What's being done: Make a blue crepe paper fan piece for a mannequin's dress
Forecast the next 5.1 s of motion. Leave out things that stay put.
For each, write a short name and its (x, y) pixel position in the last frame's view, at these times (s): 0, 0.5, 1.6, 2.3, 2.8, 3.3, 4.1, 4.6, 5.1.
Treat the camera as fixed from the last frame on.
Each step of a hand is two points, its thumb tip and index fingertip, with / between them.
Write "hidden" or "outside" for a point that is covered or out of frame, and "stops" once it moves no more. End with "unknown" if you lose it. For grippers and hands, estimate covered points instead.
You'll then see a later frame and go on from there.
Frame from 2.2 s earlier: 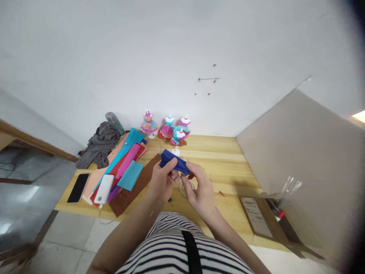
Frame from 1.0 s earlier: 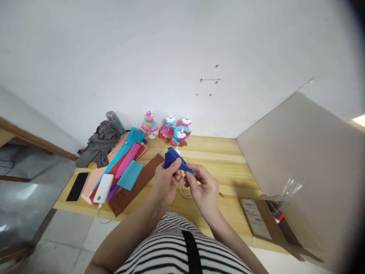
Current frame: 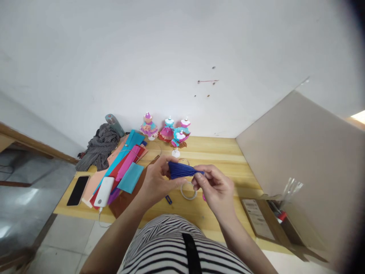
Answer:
blue crepe paper: (182, 170) (185, 170) (186, 176) (183, 171) (185, 169) (186, 173) (183, 170) (182, 168) (185, 173)
left hand: (186, 181)/(179, 164) (182, 178)/(175, 171) (177, 180)/(172, 174) (176, 180)/(175, 174) (176, 179)/(175, 173) (176, 181)/(175, 174) (169, 177)/(174, 171) (170, 176)/(172, 172) (171, 179)/(171, 175)
right hand: (196, 173)/(194, 171) (195, 173)/(194, 169) (192, 182)/(189, 167) (194, 181)/(196, 176) (196, 180)/(202, 177) (197, 180)/(204, 178) (196, 176)/(191, 172) (194, 176)/(192, 174) (195, 178)/(196, 179)

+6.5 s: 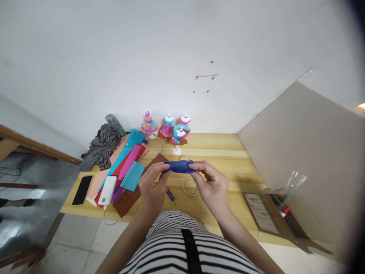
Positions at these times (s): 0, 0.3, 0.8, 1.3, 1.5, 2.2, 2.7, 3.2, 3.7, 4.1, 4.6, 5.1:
blue crepe paper: (180, 167) (181, 167) (182, 170) (180, 170) (179, 170) (177, 170) (182, 170) (184, 165) (180, 168) (180, 174) (178, 180) (182, 172)
left hand: (169, 170)/(170, 167) (169, 172)/(169, 169) (170, 173)/(168, 168) (169, 173)/(165, 156) (170, 174)/(168, 161) (167, 172)/(167, 170) (168, 171)/(168, 170) (170, 171)/(172, 169) (176, 176)/(170, 164) (175, 180)/(175, 165) (188, 189)/(190, 191) (192, 180)/(190, 188)
right hand: (192, 170)/(189, 169) (191, 170)/(190, 168) (191, 172)/(191, 166) (188, 173)/(186, 159) (187, 173)/(184, 165) (184, 172)/(187, 172) (186, 185)/(184, 151) (194, 152)/(179, 154) (179, 154)/(183, 163) (175, 161)/(180, 169) (167, 175)/(175, 180) (193, 168)/(185, 159)

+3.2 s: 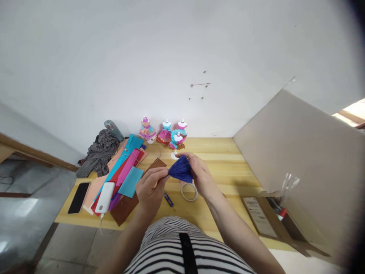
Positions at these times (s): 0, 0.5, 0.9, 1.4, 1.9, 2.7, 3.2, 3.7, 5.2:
blue crepe paper: (181, 170) (177, 172) (178, 178) (176, 184) (179, 177) (190, 179) (186, 173) (187, 176) (186, 189)
left hand: (168, 175)/(170, 173) (173, 181)/(168, 168) (173, 184)/(173, 170) (186, 192)/(188, 195) (190, 184)/(187, 192) (199, 191)/(190, 197) (187, 176)/(185, 181) (186, 174)/(187, 181) (185, 187)/(185, 201)
right hand: (190, 157)/(176, 159) (176, 158)/(180, 167) (173, 166)/(178, 173) (165, 179)/(173, 184) (190, 172)/(182, 163) (184, 175)/(182, 177) (181, 167)/(182, 169) (195, 185)/(189, 157) (183, 188)/(176, 172)

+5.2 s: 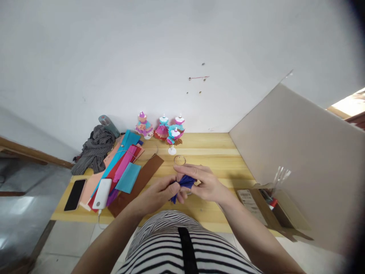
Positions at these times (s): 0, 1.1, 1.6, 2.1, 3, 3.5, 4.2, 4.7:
blue crepe paper: (184, 183) (156, 164) (172, 151) (183, 154) (170, 157) (171, 155) (170, 161) (174, 155)
blue thread snips: hidden hidden (188, 178) (198, 157) (188, 146) (189, 149) (184, 145) (196, 174)
left hand: (182, 182)/(182, 195) (155, 166)/(160, 172) (172, 153)/(174, 161) (174, 153)/(179, 158) (169, 160)/(172, 161) (170, 156)/(171, 163) (170, 165)/(174, 165) (175, 157)/(179, 160)

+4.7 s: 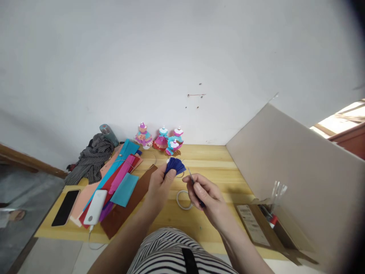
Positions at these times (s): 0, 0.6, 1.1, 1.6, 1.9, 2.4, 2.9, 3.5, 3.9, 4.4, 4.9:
blue crepe paper: (175, 167) (179, 168) (181, 169) (186, 169) (187, 169) (187, 166) (183, 166) stops
blue thread snips: (195, 187) (195, 182) (195, 177) (200, 179) (205, 187) (204, 185) (199, 186) (194, 187) stops
left hand: (175, 169)/(179, 172) (178, 171)/(179, 178) (181, 172)/(181, 179) (185, 172)/(184, 181) (186, 172)/(186, 181) (186, 169)/(186, 177) (182, 168)/(181, 177) (178, 168)/(178, 176) (178, 169)/(180, 175) (177, 167)/(179, 175) (179, 169)/(179, 177)
right hand: (193, 183)/(185, 184) (191, 175)/(187, 180) (195, 176)/(191, 181) (199, 177)/(194, 183) (204, 180)/(198, 185) (203, 180)/(196, 183) (196, 178)/(190, 181) (190, 177)/(185, 180) stops

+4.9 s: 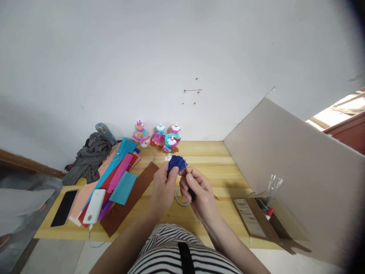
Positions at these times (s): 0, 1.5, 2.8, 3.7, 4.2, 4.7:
blue crepe paper: (177, 164) (184, 170) (188, 177) (187, 178) (186, 183) (184, 185)
blue thread snips: (189, 183) (204, 187) (201, 183) (201, 186) (198, 185) (198, 187)
left hand: (176, 166)/(176, 175) (185, 172)/(187, 177) (186, 179)/(185, 184) (188, 180)/(189, 186) (184, 184)/(184, 190) (185, 185)/(187, 191)
right hand: (187, 172)/(183, 178) (204, 185)/(197, 187) (201, 184)/(197, 191) (205, 189)/(196, 193) (200, 188)/(197, 197) (199, 189)/(194, 197)

